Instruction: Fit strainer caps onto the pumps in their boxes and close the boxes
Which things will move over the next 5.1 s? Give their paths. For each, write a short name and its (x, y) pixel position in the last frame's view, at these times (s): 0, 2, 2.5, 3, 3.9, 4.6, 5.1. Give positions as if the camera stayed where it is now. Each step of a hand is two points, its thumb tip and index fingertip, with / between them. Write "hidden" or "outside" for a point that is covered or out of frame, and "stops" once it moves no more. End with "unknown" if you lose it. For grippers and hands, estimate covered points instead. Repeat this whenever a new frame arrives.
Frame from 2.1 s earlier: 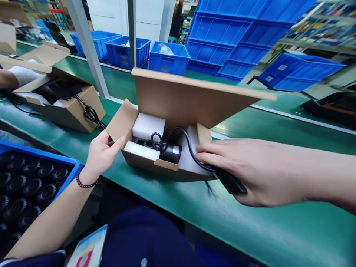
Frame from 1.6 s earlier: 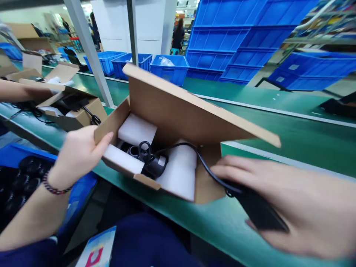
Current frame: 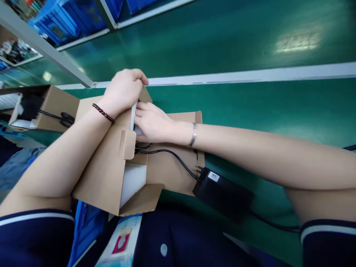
brown cardboard box: (120, 163) (112, 170) stops
black slotted strainer cap: hidden hidden (188, 73) (169, 88) (163, 106) (153, 113) (152, 114)
white foam slab: (133, 117) hidden (148, 119) (143, 130) (142, 125) (147, 124) (146, 127)
black water pump: (138, 147) (151, 147) stops

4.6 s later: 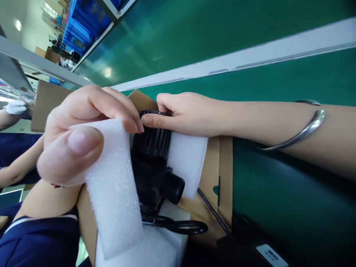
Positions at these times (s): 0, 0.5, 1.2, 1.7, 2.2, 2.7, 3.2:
right hand: (141, 119)/(163, 117) (149, 91)/(165, 110) (156, 91)/(166, 105) (164, 86)/(170, 103) (160, 89)/(167, 107) (157, 93)/(166, 109) unknown

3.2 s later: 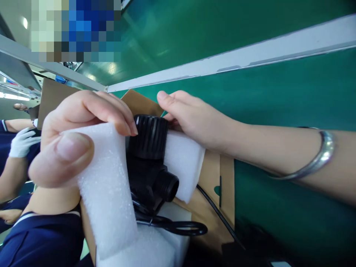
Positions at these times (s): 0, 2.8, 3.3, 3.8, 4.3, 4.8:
brown cardboard box: hidden (97, 197) (97, 184) (89, 185) (76, 203) (69, 214)
white foam slab: (107, 189) (102, 180) stops

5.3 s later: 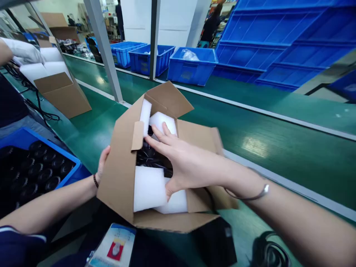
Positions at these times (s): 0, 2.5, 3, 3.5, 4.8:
brown cardboard box: (147, 167) hidden (68, 104) stops
brown cardboard box: hidden hidden hidden (268, 219) (141, 155)
right hand: (163, 199)/(143, 136) outside/(265, 234) unknown

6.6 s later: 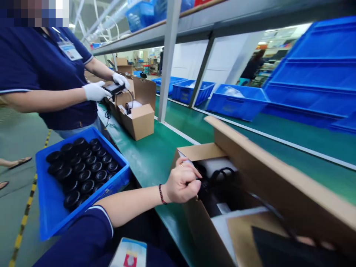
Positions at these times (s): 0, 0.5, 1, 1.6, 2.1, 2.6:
brown cardboard box: (239, 208) (216, 193) (212, 191) (149, 133) (167, 142) (281, 217)
black power adapter: hidden hidden (262, 207) (168, 131) (193, 189) (246, 237)
left hand: (196, 181)/(185, 187) (192, 184)/(184, 187) (180, 180)/(173, 184) (142, 126)/(140, 128) (140, 141)/(141, 150) (245, 159)/(215, 161)

